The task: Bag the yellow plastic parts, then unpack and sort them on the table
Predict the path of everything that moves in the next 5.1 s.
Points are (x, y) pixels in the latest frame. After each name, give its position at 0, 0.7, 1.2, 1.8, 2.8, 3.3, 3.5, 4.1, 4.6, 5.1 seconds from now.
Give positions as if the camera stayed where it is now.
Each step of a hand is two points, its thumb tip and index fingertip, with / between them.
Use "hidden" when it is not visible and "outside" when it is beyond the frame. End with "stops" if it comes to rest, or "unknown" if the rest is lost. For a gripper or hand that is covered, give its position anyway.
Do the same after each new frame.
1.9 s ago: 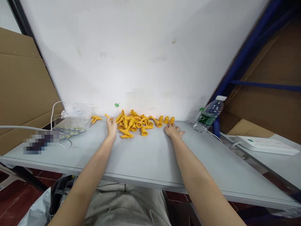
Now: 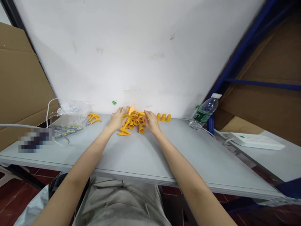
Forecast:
yellow T-handle corkscrew: (133, 111) (127, 122) (127, 120) (127, 121) (127, 121) (119, 118) (111, 111) (107, 117) (100, 115) (97, 115)
yellow plastic corkscrew sheath: (142, 114) (136, 121) (135, 120) (137, 120) (140, 118) (149, 115) (161, 116) (155, 119) (153, 117) (153, 117)
left hand: (126, 117)/(129, 107) (125, 126)/(126, 122) (124, 123)/(127, 117) (126, 124)/(127, 119) (127, 124)/(128, 121) (119, 120)/(119, 115) (112, 116)/(111, 114) (111, 116)/(109, 116) (112, 118)/(107, 113) (99, 120)/(100, 119)
right hand: (144, 117)/(142, 110) (137, 122)/(132, 121) (135, 122)/(133, 119) (139, 121)/(135, 121) (141, 119)/(137, 120) (148, 116)/(145, 114) (159, 117)/(161, 115) (153, 125)/(153, 123) (152, 123)/(151, 121) (152, 124)/(151, 121)

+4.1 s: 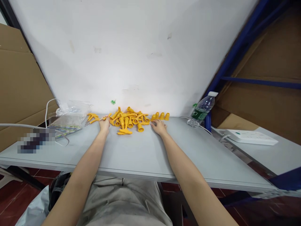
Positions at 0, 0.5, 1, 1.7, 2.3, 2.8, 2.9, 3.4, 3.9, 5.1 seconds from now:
yellow T-handle corkscrew: (106, 117) (99, 115) (96, 115) stops
yellow T-handle corkscrew: hidden hidden hidden hidden (143, 116) (137, 104) (128, 105) (123, 116) (124, 119) (124, 120)
yellow plastic corkscrew sheath: hidden hidden hidden hidden (148, 119) (144, 112) (137, 112) (131, 118) stops
left hand: (110, 116)/(108, 116) (111, 118)/(106, 112) (98, 120)/(99, 119) (95, 119)/(96, 117) (113, 117)/(111, 111) (121, 119)/(120, 110) (121, 119)/(121, 110) (119, 119)/(122, 114) (123, 121)/(124, 116) (124, 122)/(125, 118)
right hand: (152, 123)/(152, 122) (150, 122)/(150, 120) (150, 122)/(150, 120) (150, 123)/(146, 118) (147, 121)/(148, 119) (145, 117)/(143, 109) (139, 118)/(136, 110) (133, 121)/(129, 116) (134, 120)/(131, 116) (137, 119)/(132, 117)

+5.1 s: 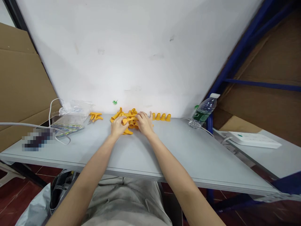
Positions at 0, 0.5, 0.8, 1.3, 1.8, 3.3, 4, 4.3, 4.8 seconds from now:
yellow T-handle corkscrew: (126, 121) (126, 121) (127, 121) (123, 116) hidden (96, 116) (99, 116) stops
yellow plastic corkscrew sheath: (135, 119) (135, 119) (137, 118) (160, 121) (156, 120) stops
yellow T-handle corkscrew: hidden hidden hidden (149, 125) (149, 125) (149, 125) (149, 124) (149, 124) (145, 117)
yellow plastic corkscrew sheath: hidden hidden hidden (144, 118) (144, 118) (144, 118) (144, 119) (144, 119) (144, 109)
right hand: (138, 119)/(134, 117) (137, 120)/(133, 117) (141, 117)/(136, 115) (157, 121)/(159, 119) (155, 123)/(154, 123) (150, 122)/(149, 122) (150, 124)/(148, 125) (148, 123)/(149, 121) (144, 116)/(147, 110)

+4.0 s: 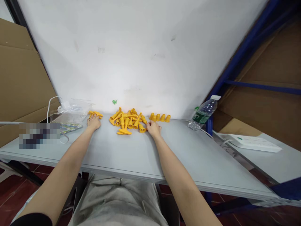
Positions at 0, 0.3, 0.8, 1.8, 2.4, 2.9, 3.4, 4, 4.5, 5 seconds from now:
yellow T-handle corkscrew: (148, 125) (148, 124) (144, 118) (121, 117) (123, 119) (123, 120) (123, 119) (123, 120) (118, 115) (110, 113)
yellow plastic corkscrew sheath: (143, 119) (144, 119) (144, 109) (130, 117) (131, 120) (131, 120) (131, 120) (133, 120) (164, 118) (161, 121)
left hand: (98, 121)/(100, 117) (101, 117)/(103, 115) (121, 116)/(123, 112) (117, 119)/(120, 112) (121, 122)/(123, 116) (122, 122)/(124, 116) (121, 122)/(123, 116) (122, 123)/(122, 117) (118, 119)/(118, 117) (113, 118)/(112, 118)
right hand: (149, 124)/(147, 125) (147, 124)/(148, 121) (144, 117)/(147, 111) (130, 118)/(132, 117) (132, 122)/(131, 119) (131, 122)/(129, 119) (132, 122)/(129, 119) (135, 120)/(131, 118) (162, 118)/(164, 114) (160, 125)/(159, 122)

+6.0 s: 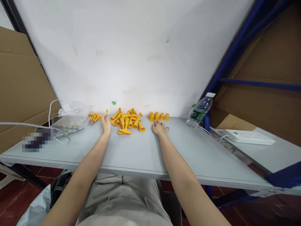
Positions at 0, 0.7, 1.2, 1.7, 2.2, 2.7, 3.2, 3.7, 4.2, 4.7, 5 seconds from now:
yellow T-handle corkscrew: hidden hidden hidden hidden hidden (142, 115) (123, 117) (124, 116) (124, 118) (124, 119) (122, 118)
yellow plastic corkscrew sheath: hidden hidden hidden hidden hidden (150, 118) (131, 119) (133, 120) (134, 119) (132, 120) (138, 118)
right hand: (154, 124)/(153, 122) (154, 124)/(152, 123) (141, 120)/(140, 117) (135, 126)/(135, 122) (136, 126)/(136, 122) (146, 119)/(149, 117) (133, 122)/(133, 124) (131, 123)/(130, 117) (136, 122)/(133, 119) (133, 124)/(131, 120) (138, 120)/(135, 118)

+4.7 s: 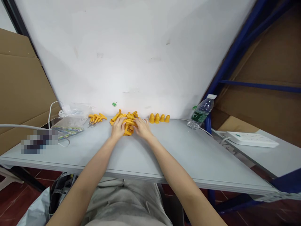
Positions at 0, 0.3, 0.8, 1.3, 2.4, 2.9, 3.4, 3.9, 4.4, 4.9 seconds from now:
yellow T-handle corkscrew: (125, 121) (123, 120) (109, 118) (109, 117) hidden (101, 117) (104, 118) stops
yellow plastic corkscrew sheath: (133, 122) (139, 120) (167, 120) (164, 122) (162, 120) stops
yellow corkscrew with sheath: (145, 130) (145, 130) (145, 130) (145, 130) (145, 130) (145, 130) (142, 125) (134, 119) (131, 121) (129, 123)
left hand: (124, 122)/(127, 118) (123, 120)/(123, 117) (112, 116)/(111, 116) (113, 116)/(110, 115) unknown
right hand: (134, 126)/(132, 122) (139, 122)/(135, 120) (164, 120)/(166, 119) (161, 125)/(161, 124) (158, 126)/(160, 125) (152, 124)/(152, 126) (145, 128)/(145, 128) (140, 121)/(138, 120) (135, 123)/(131, 121) (136, 124)/(133, 122)

